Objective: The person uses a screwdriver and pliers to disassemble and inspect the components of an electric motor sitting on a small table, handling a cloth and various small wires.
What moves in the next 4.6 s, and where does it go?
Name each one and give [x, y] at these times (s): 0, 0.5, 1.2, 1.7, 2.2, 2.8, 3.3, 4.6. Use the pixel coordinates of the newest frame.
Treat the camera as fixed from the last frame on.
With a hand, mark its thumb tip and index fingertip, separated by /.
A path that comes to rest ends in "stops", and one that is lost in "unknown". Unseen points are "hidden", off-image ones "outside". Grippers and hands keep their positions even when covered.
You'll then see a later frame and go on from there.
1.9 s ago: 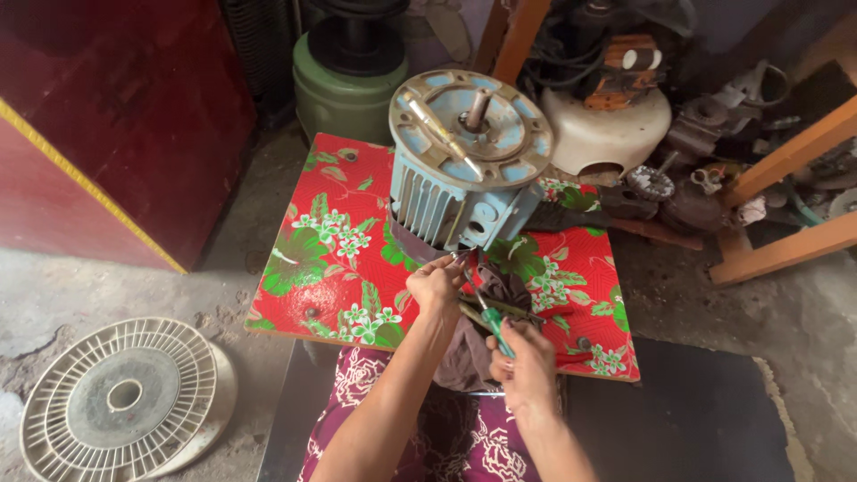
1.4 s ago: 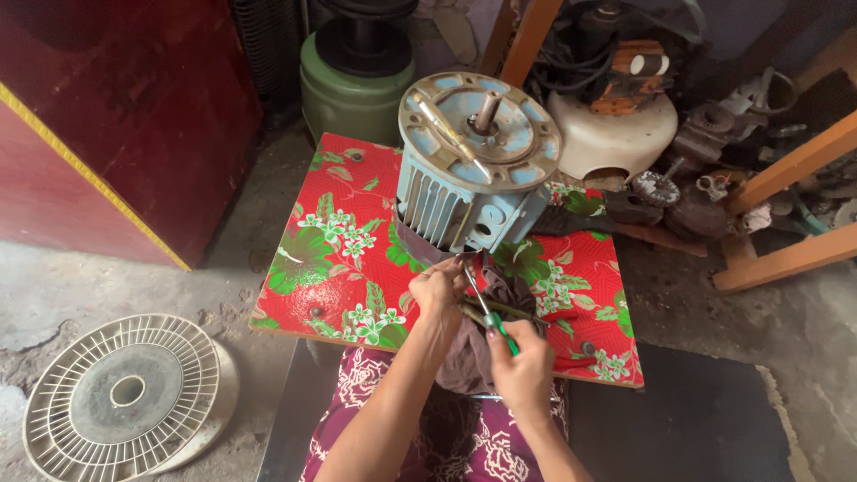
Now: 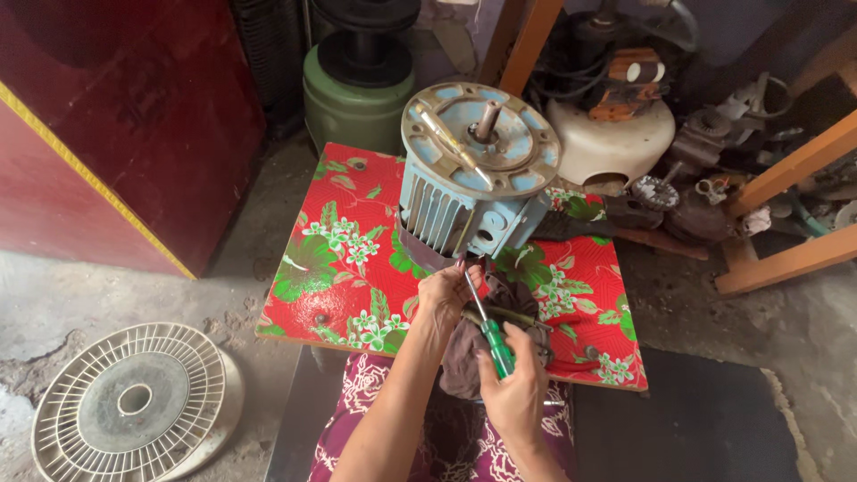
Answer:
right hand: [479, 351]/[505, 332] [511, 328]/[511, 339] [519, 326]/[517, 340] [493, 339]/[496, 330] [496, 344]/[506, 325] [493, 347]/[513, 331] [509, 327]/[509, 332] [501, 342]/[510, 324]

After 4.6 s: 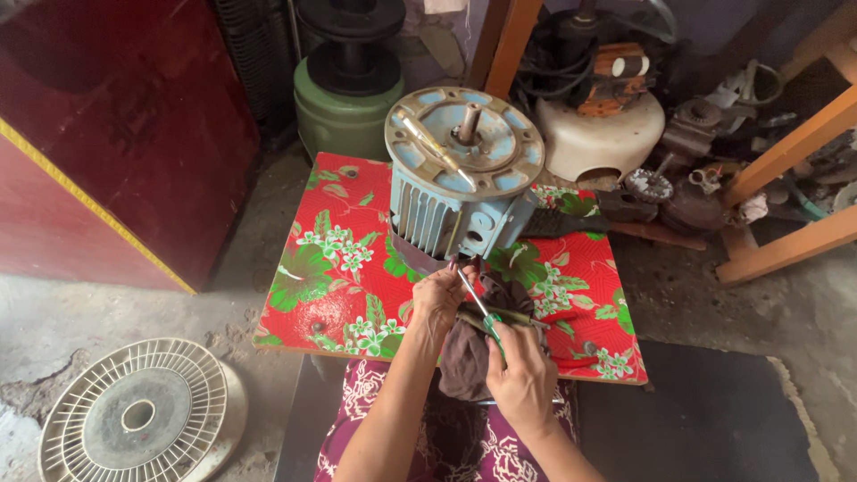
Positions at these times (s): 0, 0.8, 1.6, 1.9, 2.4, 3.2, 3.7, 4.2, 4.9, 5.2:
right hand: [491, 342]/[499, 323] [492, 345]/[499, 326] [484, 344]/[498, 325] [500, 333]/[499, 329] [490, 348]/[495, 329] [476, 344]/[495, 323] [503, 335]/[500, 333] [485, 339]/[490, 325] [491, 340]/[493, 324] [502, 329]/[498, 335]

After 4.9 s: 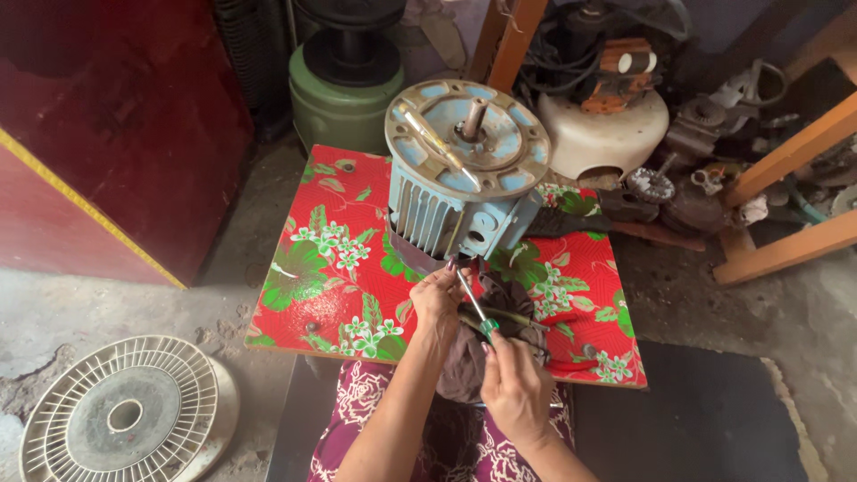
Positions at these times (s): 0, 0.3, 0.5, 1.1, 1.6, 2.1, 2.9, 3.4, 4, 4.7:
right hand: [494, 347]/[496, 330] [505, 334]/[499, 341] [510, 335]/[504, 345] [508, 332]/[509, 343] [488, 351]/[492, 331] [507, 336]/[504, 338] [512, 332]/[502, 342] [488, 357]/[498, 334] [503, 340]/[503, 349] [503, 335]/[500, 349]

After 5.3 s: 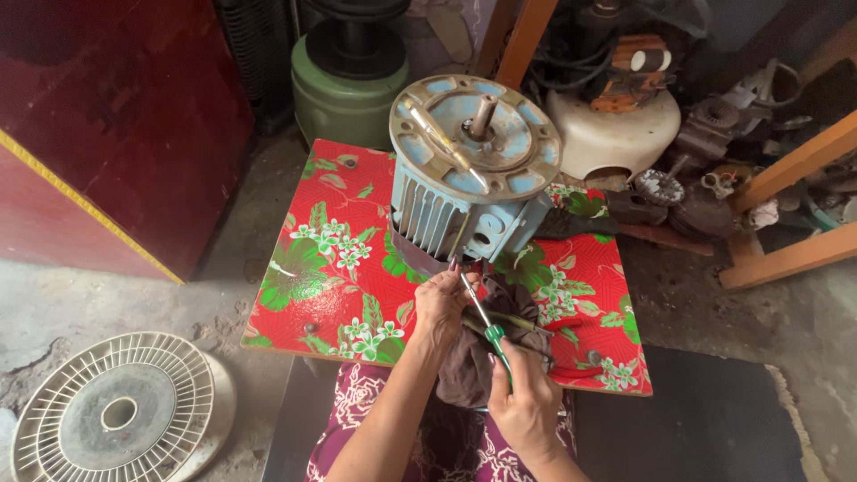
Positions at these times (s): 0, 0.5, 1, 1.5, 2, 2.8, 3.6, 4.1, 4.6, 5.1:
right hand: [499, 356]/[503, 337] [516, 348]/[513, 353] [503, 353]/[512, 339] [517, 341]/[513, 351] [496, 353]/[501, 339] [499, 359]/[504, 341] [483, 365]/[494, 352] [501, 354]/[501, 346] [492, 363]/[500, 344] [505, 348]/[503, 346]

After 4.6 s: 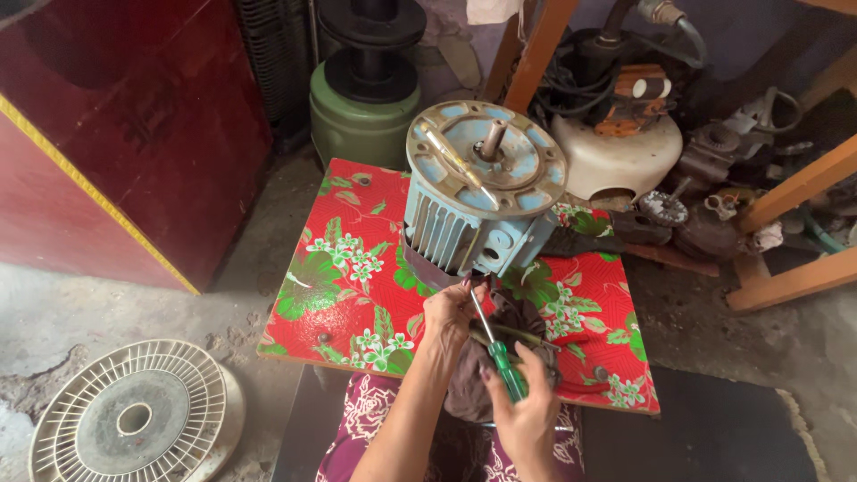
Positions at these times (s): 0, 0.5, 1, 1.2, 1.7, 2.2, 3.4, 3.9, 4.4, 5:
right hand: [499, 370]/[507, 352] [512, 357]/[510, 355] [494, 370]/[510, 350] [503, 363]/[510, 349] [519, 354]/[515, 357] [504, 362]/[503, 366] stops

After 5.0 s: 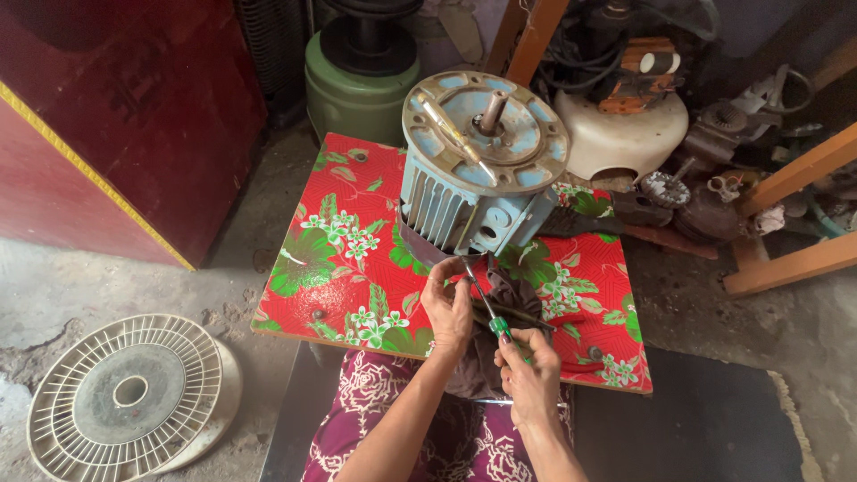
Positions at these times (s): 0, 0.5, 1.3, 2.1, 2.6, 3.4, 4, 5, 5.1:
left hand: [463, 278]/[460, 261] [462, 280]/[464, 258] [454, 284]/[456, 269] [469, 278]/[475, 276] [469, 275]/[474, 276] [475, 281]/[477, 283] stops
right hand: [503, 337]/[503, 339] [503, 337]/[503, 339] [504, 336]/[504, 337] [502, 336]/[498, 341] [501, 342]/[495, 345] [492, 346]/[498, 335] [500, 332]/[497, 346] [492, 352]/[501, 331] [493, 348]/[500, 331]

